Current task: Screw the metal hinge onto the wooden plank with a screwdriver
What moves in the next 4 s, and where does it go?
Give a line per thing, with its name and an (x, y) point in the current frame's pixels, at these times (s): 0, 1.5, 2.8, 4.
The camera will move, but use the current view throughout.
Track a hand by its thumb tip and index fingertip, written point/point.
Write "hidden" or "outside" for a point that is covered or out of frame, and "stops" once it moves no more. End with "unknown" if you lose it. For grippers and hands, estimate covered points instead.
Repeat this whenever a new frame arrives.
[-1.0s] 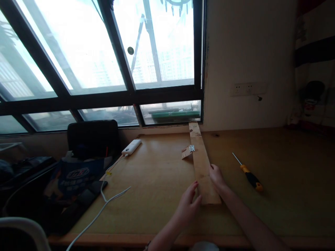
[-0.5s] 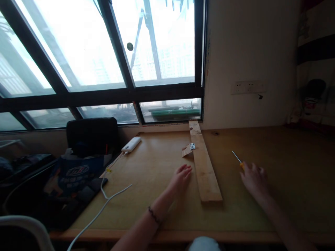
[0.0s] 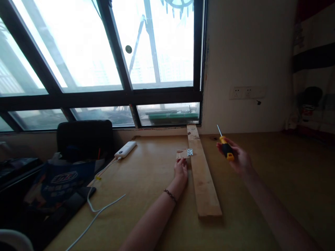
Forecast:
black and yellow screwdriver: (225, 146) (200, 134) (196, 136) (203, 135)
left hand: (184, 158)/(182, 157) (189, 153)/(189, 151) (190, 154)/(191, 152) (188, 155)/(190, 155)
right hand: (231, 147)/(224, 140) (197, 135)/(198, 137) (194, 139)/(197, 140) (200, 135)/(203, 136)

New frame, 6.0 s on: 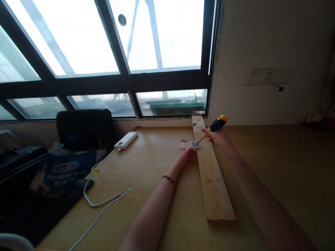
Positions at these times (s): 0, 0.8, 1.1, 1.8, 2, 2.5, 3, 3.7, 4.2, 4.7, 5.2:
black and yellow screwdriver: (214, 128) (216, 127) (232, 127) (243, 176) (242, 172) stops
right hand: (202, 130)/(207, 129) (204, 129)/(208, 131) (218, 128)/(219, 127) (246, 170)/(231, 166) (244, 163)/(230, 157) (194, 152)/(193, 135) (193, 152)/(194, 140) stops

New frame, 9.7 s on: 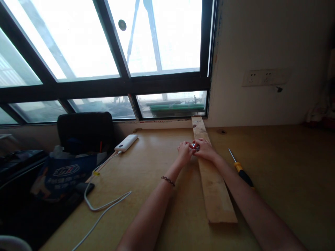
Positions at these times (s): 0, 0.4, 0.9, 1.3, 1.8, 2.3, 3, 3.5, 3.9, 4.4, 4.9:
left hand: (194, 150)/(193, 149) (194, 149)/(193, 148) (194, 149)/(193, 147) (195, 151)/(195, 149) (196, 150)/(196, 149) (196, 150)/(195, 148) (196, 151)/(195, 149) (195, 150)/(194, 148) (177, 143)/(176, 143) (160, 153)/(159, 152) (172, 145)/(177, 145)

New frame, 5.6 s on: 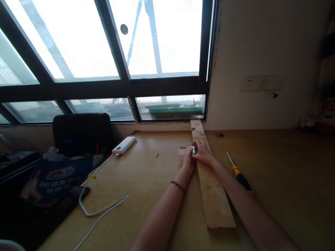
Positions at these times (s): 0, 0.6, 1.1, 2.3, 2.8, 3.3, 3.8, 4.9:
black and yellow screwdriver: (240, 176) (241, 183) (228, 137) (210, 130) stops
right hand: (193, 155)/(193, 146) (230, 165)/(233, 161) (231, 134)/(225, 126) (204, 130)/(206, 137) (201, 131)/(204, 136) (201, 133)/(206, 137) (201, 132)/(206, 136) (200, 133)/(203, 135)

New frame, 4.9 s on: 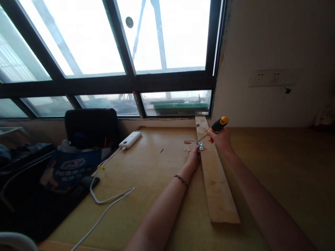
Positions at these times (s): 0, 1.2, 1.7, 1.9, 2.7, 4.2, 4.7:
black and yellow screwdriver: (215, 128) (214, 126) (216, 128) (217, 127) (216, 128) (241, 173) (233, 158)
right hand: (205, 129)/(208, 131) (204, 131)/(209, 133) (205, 131)/(210, 133) (205, 129)/(211, 130) (205, 133)/(206, 127) (243, 166)/(231, 164) (201, 152)/(202, 134)

